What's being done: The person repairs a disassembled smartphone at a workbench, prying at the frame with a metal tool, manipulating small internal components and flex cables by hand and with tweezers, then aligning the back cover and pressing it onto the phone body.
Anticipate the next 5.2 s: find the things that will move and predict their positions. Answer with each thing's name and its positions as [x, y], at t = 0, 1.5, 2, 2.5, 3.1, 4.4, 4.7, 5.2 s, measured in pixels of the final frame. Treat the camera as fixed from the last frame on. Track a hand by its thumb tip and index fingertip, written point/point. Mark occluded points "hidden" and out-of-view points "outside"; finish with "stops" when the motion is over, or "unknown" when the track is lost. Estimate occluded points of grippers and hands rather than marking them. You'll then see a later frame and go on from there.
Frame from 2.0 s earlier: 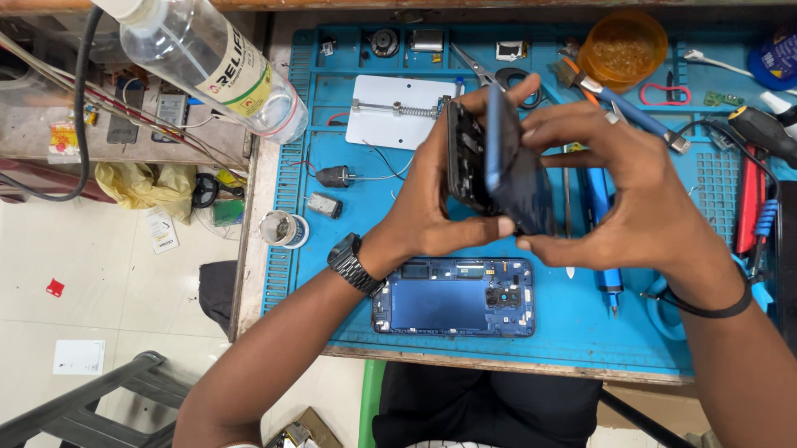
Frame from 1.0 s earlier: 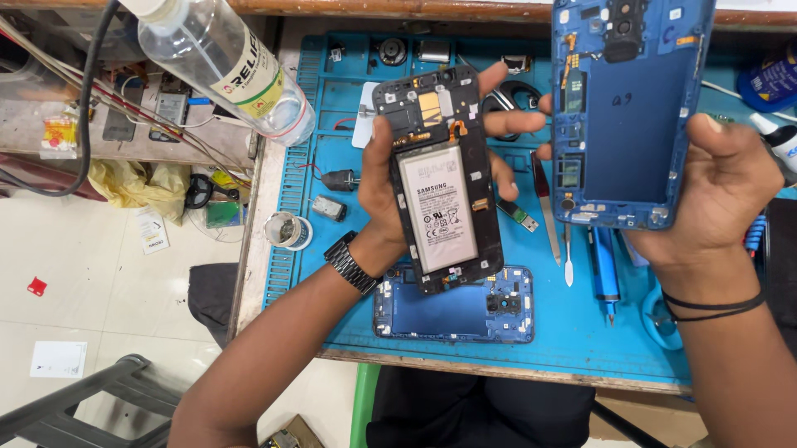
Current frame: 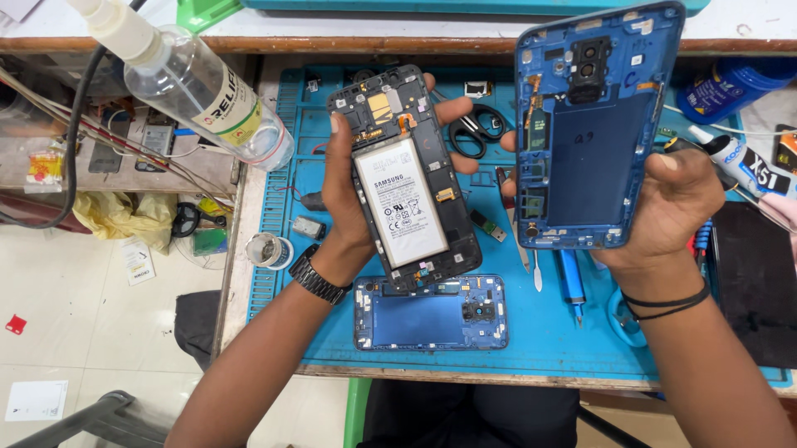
blue phone back housing: [593, 128] [675, 90] [649, 104] [571, 162] [379, 163] [418, 259] [416, 264] [418, 267]
thin metal pry tool: [537, 264] [537, 264] [537, 264] [537, 264] [537, 264] [508, 338] [497, 337] [510, 339]
right hand: [661, 163]/[552, 106] [748, 120]/[652, 49] [723, 133]/[616, 68] [646, 154]/[552, 130] [531, 243]/[556, 240] [468, 296]/[478, 277] [453, 291]/[462, 272] [467, 294]/[474, 272]

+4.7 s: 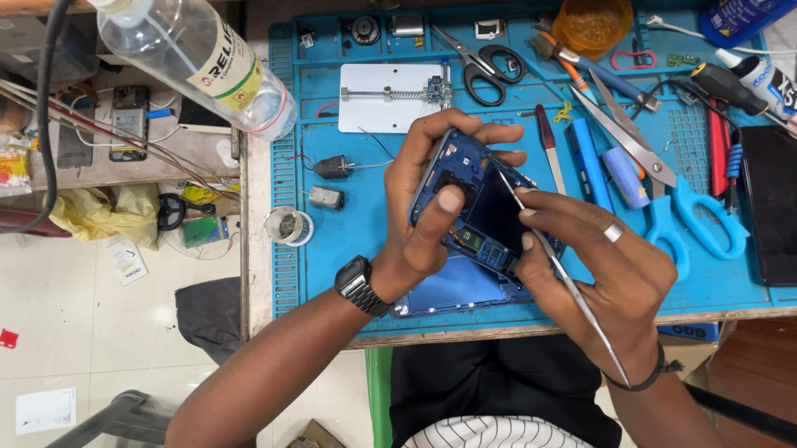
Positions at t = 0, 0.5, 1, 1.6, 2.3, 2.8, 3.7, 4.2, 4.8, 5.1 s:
blue phone back housing: [483, 205] [485, 209] [485, 225] [484, 252] [481, 246] [498, 226] [498, 200] [491, 198] [504, 207] [502, 219]
thin metal pry tool: [564, 276] [577, 276] [638, 279] [649, 227] [672, 308] [588, 237] [548, 198] [551, 195] [600, 211] [592, 218]
left hand: [455, 194]/[474, 131] [454, 195]/[475, 129] [448, 197]/[497, 139] [426, 176]/[520, 157] [423, 180]/[511, 155] [469, 313]/[505, 134] [503, 285]/[490, 127] [476, 282]/[483, 113] [458, 299]/[473, 127] [454, 309]/[471, 145]
right hand: [518, 233]/[529, 210] [531, 234]/[540, 210] [567, 246]/[562, 221] [600, 230]/[588, 224] [595, 293]/[598, 264] [533, 197]/[556, 170] [518, 166]/[539, 150] [519, 167]/[540, 158] [520, 205]/[554, 175] [515, 208]/[544, 183]

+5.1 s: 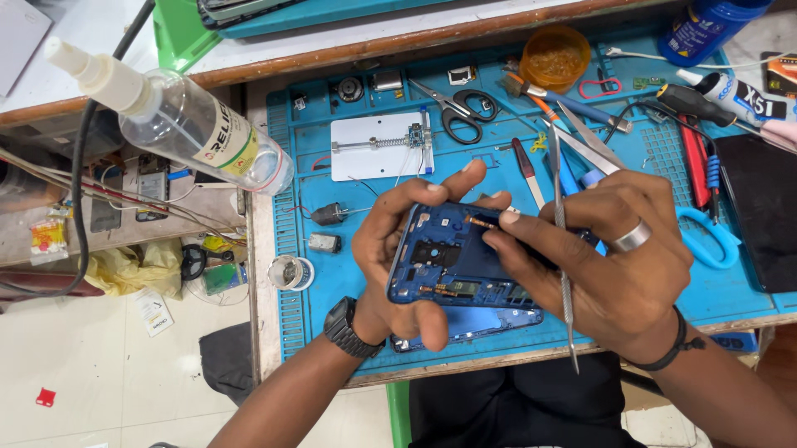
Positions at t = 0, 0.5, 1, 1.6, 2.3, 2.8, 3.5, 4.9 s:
blue phone back housing: [473, 256] [475, 283] [476, 263] [474, 261] [471, 229] [466, 243] [472, 229] [469, 233]
thin metal pry tool: [563, 246] [575, 277] [547, 246] [545, 229] [565, 244] [592, 233] [630, 264] [615, 282]
left hand: [433, 345]/[443, 190] [452, 402]/[456, 250] [471, 366]/[455, 210] [470, 359]/[455, 208] [452, 214]/[435, 150] [461, 206]/[451, 189] [488, 220]/[473, 198] [489, 225]/[478, 216]
right hand: [492, 242]/[511, 219] [507, 265]/[513, 248] [502, 238]/[512, 230] [492, 240]/[510, 214] [509, 232]/[512, 216] [580, 237]/[565, 220] [616, 280]/[617, 238] [626, 295]/[613, 259]

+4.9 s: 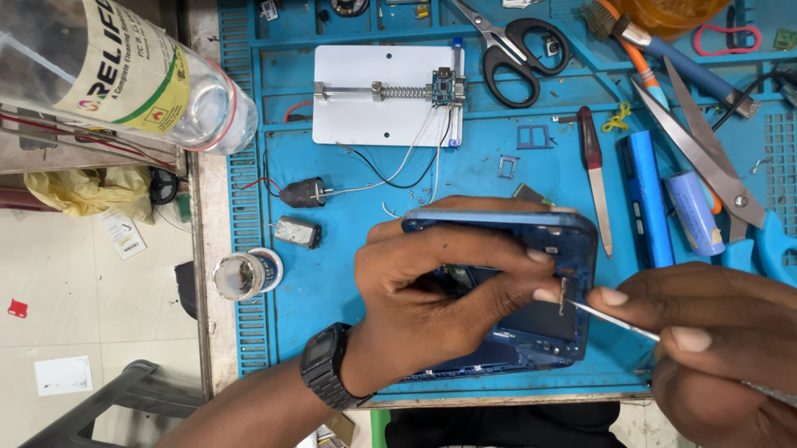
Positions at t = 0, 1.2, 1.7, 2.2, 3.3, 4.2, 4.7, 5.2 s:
blue phone back housing: [511, 292] [530, 285] [528, 267] [527, 264] [521, 253] [516, 265] stops
thin metal pry tool: [687, 351] [750, 320] [711, 334] [704, 324] [732, 321] [737, 290] [739, 302] [727, 312]
left hand: [545, 283]/[531, 269] [564, 295]/[543, 239] [561, 274]/[544, 220] [544, 257]/[543, 221] [527, 251]/[545, 212] [527, 263]/[539, 212] stops
right hand: [699, 371]/[694, 321] [702, 325]/[717, 295] [650, 348]/[684, 293] [649, 322]/[660, 284] [709, 308]/[667, 263] [705, 307]/[747, 294] [690, 304]/[735, 292] [675, 310]/[713, 300]

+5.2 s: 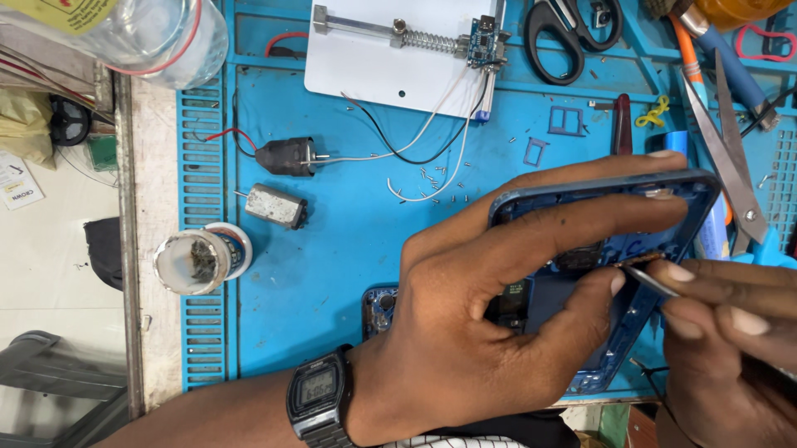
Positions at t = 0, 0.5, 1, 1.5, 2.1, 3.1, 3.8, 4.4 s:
blue phone back housing: [592, 281] [601, 291] [602, 293] [602, 292] [594, 287] [597, 286] [589, 250] [509, 241]
thin metal pry tool: [729, 330] [736, 335] [734, 349] [742, 355] [735, 349] [743, 319] outside [653, 157]
left hand: [593, 278]/[645, 227] [590, 297]/[652, 241] [600, 295]/[655, 245] [600, 293]/[655, 242] [595, 290]/[641, 236] [577, 290]/[642, 240] [590, 221]/[621, 164] [537, 191]/[513, 105]
right hand: [673, 322]/[718, 318] [710, 324]/[708, 324] [746, 350]/[678, 290] [731, 336]/[707, 301] [700, 347]/[731, 315] [723, 316]/[725, 283] outside [638, 216]/[663, 236]

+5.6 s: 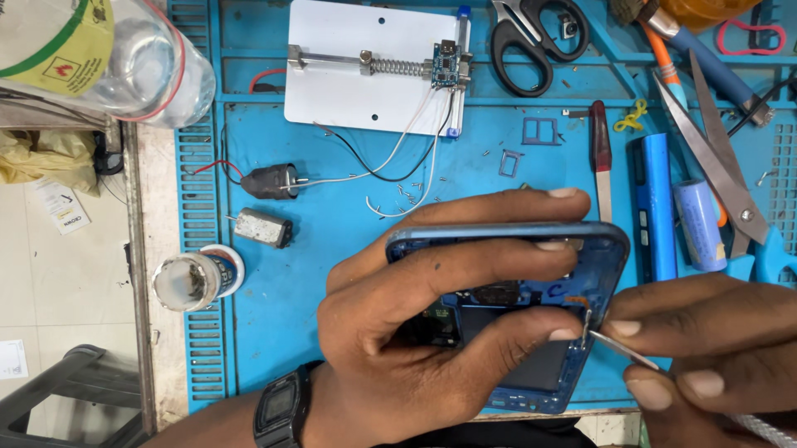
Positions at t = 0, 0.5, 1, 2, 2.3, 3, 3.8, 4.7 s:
blue phone back housing: [517, 314] [517, 310] [522, 304] [525, 306] [534, 313] [524, 319] [486, 305] [620, 277]
thin metal pry tool: [704, 396] [695, 392] [688, 392] [691, 394] [682, 396] [746, 371] [678, 358] [706, 391]
left hand: [576, 325]/[550, 272] [573, 323]/[555, 273] [562, 313]/[569, 272] [568, 321]/[570, 283] [552, 319]/[583, 299] [568, 322]/[560, 270] [518, 315]/[455, 290] [537, 301]/[554, 306]
right hand: [630, 407]/[661, 366] [621, 387]/[666, 366] [632, 377]/[647, 348] [671, 399]/[661, 381] [663, 410]/[659, 385] [690, 357]/[735, 334] [585, 326]/[581, 287] [639, 401]/[655, 397]

